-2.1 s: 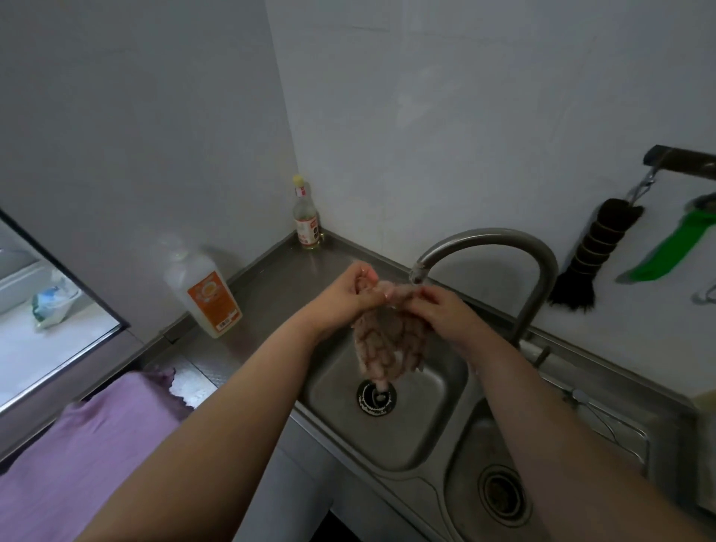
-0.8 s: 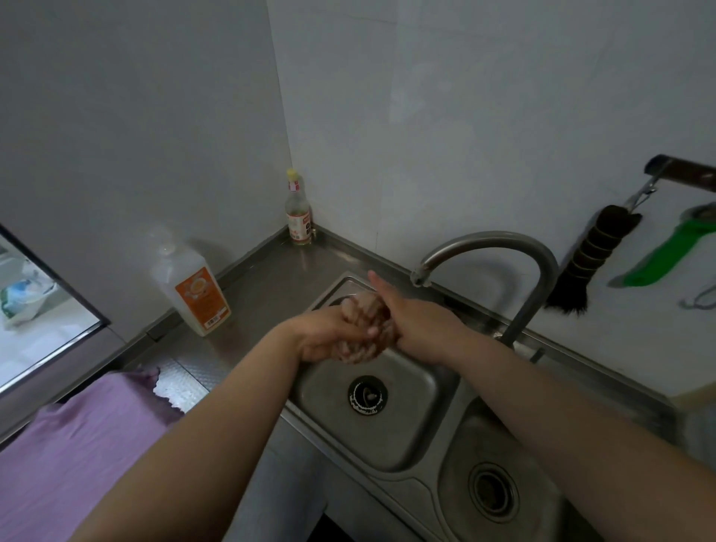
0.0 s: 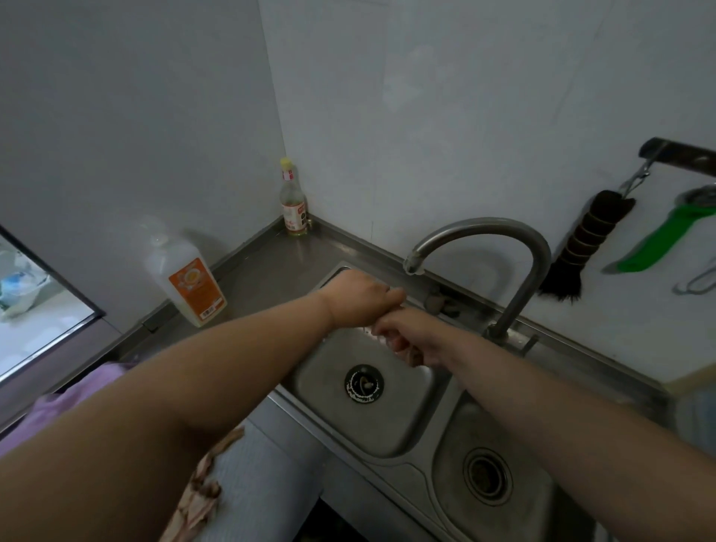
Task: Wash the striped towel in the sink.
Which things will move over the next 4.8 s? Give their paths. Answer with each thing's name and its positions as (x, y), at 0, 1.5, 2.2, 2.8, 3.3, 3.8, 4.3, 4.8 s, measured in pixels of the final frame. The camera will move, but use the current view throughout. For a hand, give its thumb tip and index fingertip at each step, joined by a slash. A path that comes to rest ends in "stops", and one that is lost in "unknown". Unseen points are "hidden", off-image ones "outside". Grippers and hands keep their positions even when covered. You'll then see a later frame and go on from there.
beige towel with orange stripes: (386, 326) (400, 326) (389, 326) (388, 345) (402, 311) (403, 311) (397, 335) (349, 347)
left hand: (389, 308)/(392, 296) (409, 309)/(416, 300) (412, 354)/(404, 361) (394, 362)/(391, 368) (406, 298)/(422, 272) (401, 301)/(408, 281) (389, 317)/(385, 315) (340, 315)/(346, 314)
right hand: (376, 333)/(390, 328) (386, 343)/(404, 333) (395, 341)/(382, 305) (401, 328)/(400, 324) (388, 322)/(396, 324) (389, 325)/(396, 326) (407, 300)/(403, 304) (357, 344)/(353, 323)

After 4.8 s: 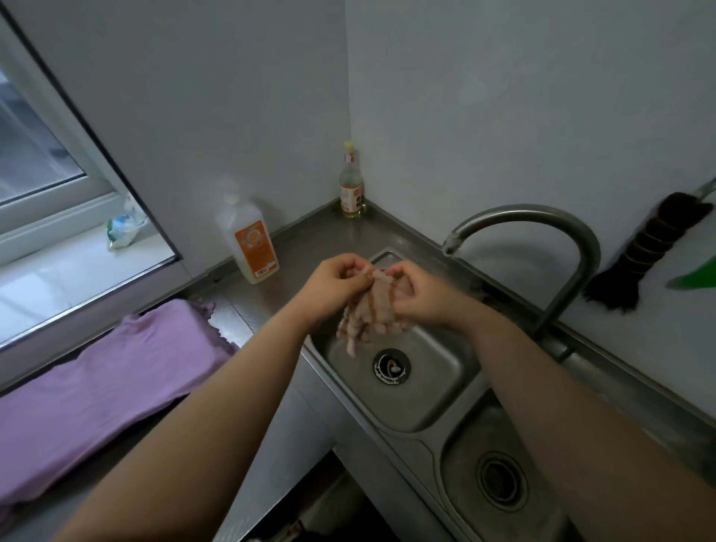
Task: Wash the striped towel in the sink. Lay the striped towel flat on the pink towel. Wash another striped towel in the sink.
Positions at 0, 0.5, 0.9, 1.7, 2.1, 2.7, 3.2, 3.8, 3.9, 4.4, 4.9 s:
beige towel with orange stripes: (375, 306) (208, 336) (88, 370) outside outside (31, 381) (54, 385) (58, 381) (65, 377) (162, 351) (162, 351)
stained beige towel with orange stripes: (215, 433) (215, 433) (215, 433) (215, 433) (215, 433) (215, 433) (215, 433) (215, 433) (215, 433) (228, 414) (324, 346)
left hand: (371, 276)/(376, 275) (226, 308)/(222, 322) (78, 326)/(73, 338) outside outside (18, 477)/(15, 453) (1, 463)/outside (3, 477)/outside (31, 455)/(23, 449) (183, 391)/(202, 414) (306, 312)/(316, 312)
right hand: (383, 305)/(382, 285) (252, 293)/(253, 292) (118, 313)/(167, 324) (49, 316)/(64, 318) (62, 319)/(78, 313) (150, 385)/(155, 380) (176, 366)/(192, 357) (211, 374)/(209, 361) (198, 394)/(203, 382) (220, 385)/(218, 384) (305, 338)/(324, 308)

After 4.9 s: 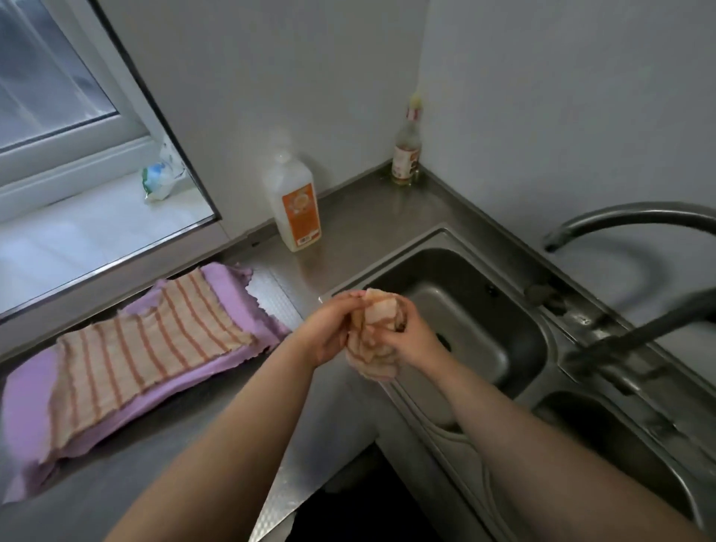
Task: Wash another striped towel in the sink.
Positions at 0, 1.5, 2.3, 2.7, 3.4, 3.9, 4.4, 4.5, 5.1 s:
stained beige towel with orange stripes: (375, 333) (404, 282) (473, 281) (529, 314) (515, 310) (513, 295) (516, 292) (516, 296) (516, 303)
metal faucet lever: (652, 374) (652, 374) (652, 374) (652, 374) (669, 373) (670, 378) (661, 376) stops
left hand: (369, 302)/(377, 302) (291, 140)/(301, 155) (479, 243)/(509, 247) (545, 306)/(534, 273) (504, 282)/(524, 297) (503, 268)/(520, 274) (505, 260)/(524, 270) (508, 259)/(528, 275) (509, 275)/(519, 297)
right hand: (365, 330)/(384, 296) (416, 259)/(405, 255) (480, 278)/(467, 259) (524, 317)/(513, 293) (665, 365)/(661, 381) (680, 370)/(666, 376) (622, 356)/(609, 357) (584, 304)/(565, 304) (565, 258)/(540, 262)

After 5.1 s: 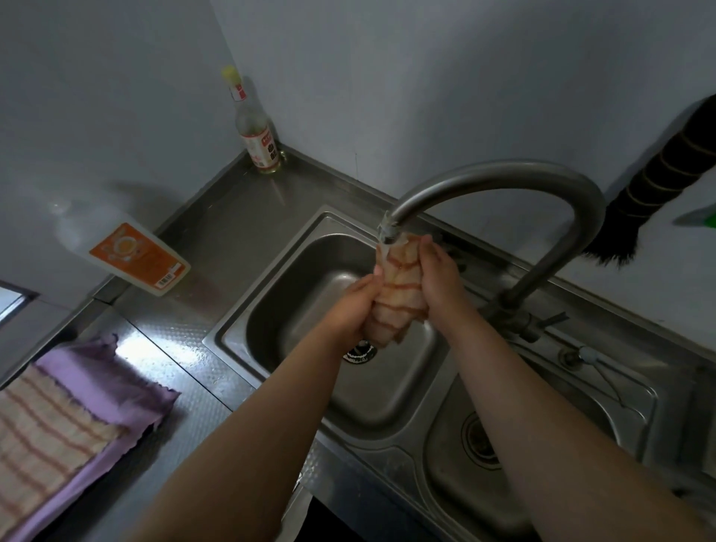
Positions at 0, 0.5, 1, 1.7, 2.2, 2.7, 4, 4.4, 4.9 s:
stained beige towel with orange stripes: (397, 291) (384, 315) (399, 317) (368, 319) (384, 307) (383, 313) (380, 311) (361, 293) (369, 280)
left hand: (376, 266)/(397, 284) (372, 245)/(385, 260) (378, 246)/(390, 260) (360, 229)/(379, 253) (372, 238)/(391, 265) (373, 246)/(392, 270) (371, 238)/(390, 262) (365, 248)/(379, 262) (343, 261)/(376, 281)
right hand: (422, 235)/(398, 246) (380, 253)/(374, 276) (392, 248)/(381, 266) (371, 251)/(365, 283) (375, 242)/(369, 267) (374, 243)/(369, 269) (374, 239)/(372, 266) (364, 261)/(361, 263) (394, 211)/(376, 221)

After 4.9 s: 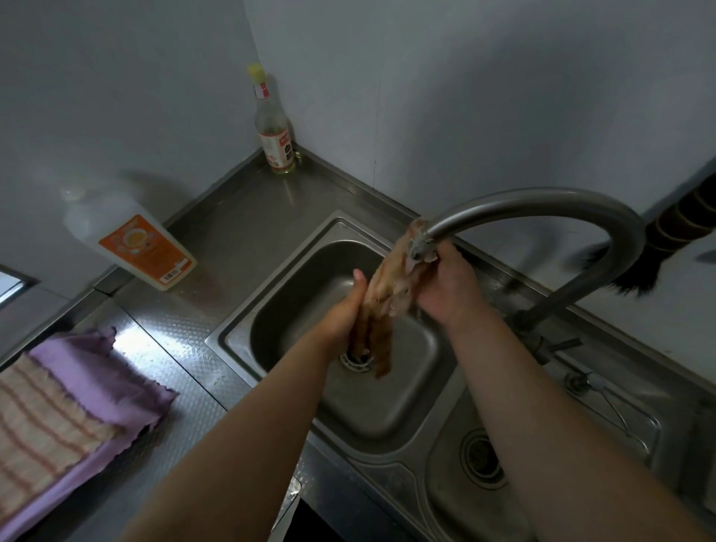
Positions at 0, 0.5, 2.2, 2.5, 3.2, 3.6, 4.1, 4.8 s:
stained beige towel with orange stripes: (388, 293) (396, 334) (386, 280) (389, 304) (378, 269) (390, 305) (384, 284) (386, 293)
left hand: (362, 271)/(393, 294) (401, 266)/(418, 287) (371, 278)/(385, 268) (387, 256)/(398, 270) (353, 268)/(364, 262) (395, 254)/(410, 275) (362, 253)/(370, 277) (392, 263)/(395, 264)
right hand: (421, 226)/(402, 234) (399, 251)/(384, 267) (416, 234)/(407, 237) (383, 243)/(371, 251) (419, 234)/(400, 247) (395, 232)/(385, 244) (428, 245)/(411, 262) (384, 296)/(382, 292)

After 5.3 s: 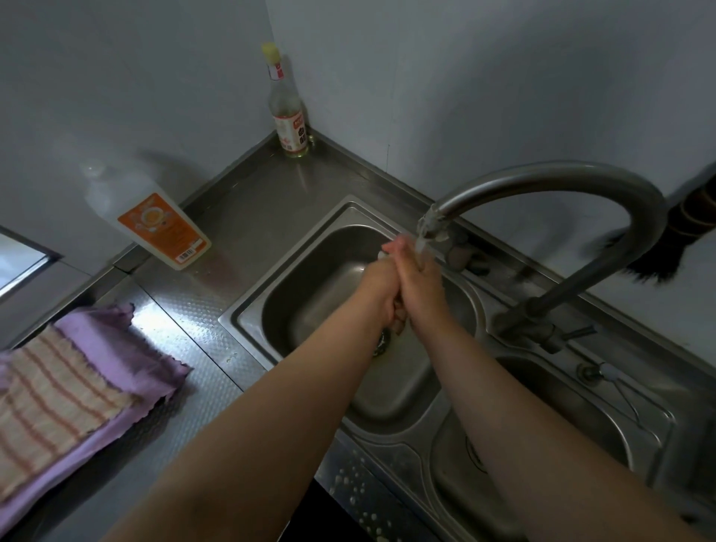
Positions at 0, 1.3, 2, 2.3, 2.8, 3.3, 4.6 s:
stained beige towel with orange stripes: (396, 307) (392, 345) (315, 420) (322, 448) (357, 497) outside (409, 304)
left hand: (403, 255)/(419, 271) (382, 279)/(415, 302) (300, 419)/(307, 388) (306, 472)/(320, 434) (345, 529)/(358, 489) outside/(411, 520) (420, 233)/(422, 267)
right hand: (394, 241)/(379, 243) (379, 277)/(371, 295) (333, 447)/(336, 416) (315, 516)/(313, 472) outside/(349, 525) outside (420, 217)/(408, 229)

